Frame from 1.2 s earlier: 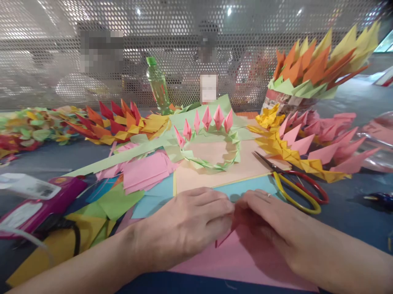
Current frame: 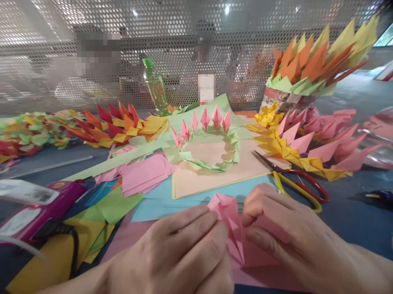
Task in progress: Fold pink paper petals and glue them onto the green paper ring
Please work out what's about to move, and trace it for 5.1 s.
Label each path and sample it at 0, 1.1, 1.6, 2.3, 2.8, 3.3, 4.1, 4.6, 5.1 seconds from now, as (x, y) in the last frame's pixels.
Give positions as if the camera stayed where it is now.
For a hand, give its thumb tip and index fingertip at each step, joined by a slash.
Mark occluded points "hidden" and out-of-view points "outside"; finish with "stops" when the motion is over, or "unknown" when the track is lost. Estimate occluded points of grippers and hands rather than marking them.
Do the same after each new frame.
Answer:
folded pink paper petal: (229, 219) (224, 226) (225, 225) (225, 227) (225, 226) (224, 226) (226, 225) (225, 225) (224, 221)
left hand: (217, 266)/(224, 258) (218, 237)/(218, 253) (216, 226)/(218, 238) (210, 228)/(212, 241) (212, 223)/(214, 239) (215, 225)/(217, 237) (216, 226)/(214, 234) (214, 225)/(216, 233) (214, 226)/(225, 233)
right hand: (246, 233)/(248, 234) (238, 235)/(246, 243) (241, 228)/(239, 235) (242, 222)/(246, 235) (242, 226)/(250, 239) (240, 228)/(246, 243) (253, 226)/(240, 222) (240, 228)/(236, 220) (241, 225)/(237, 222)

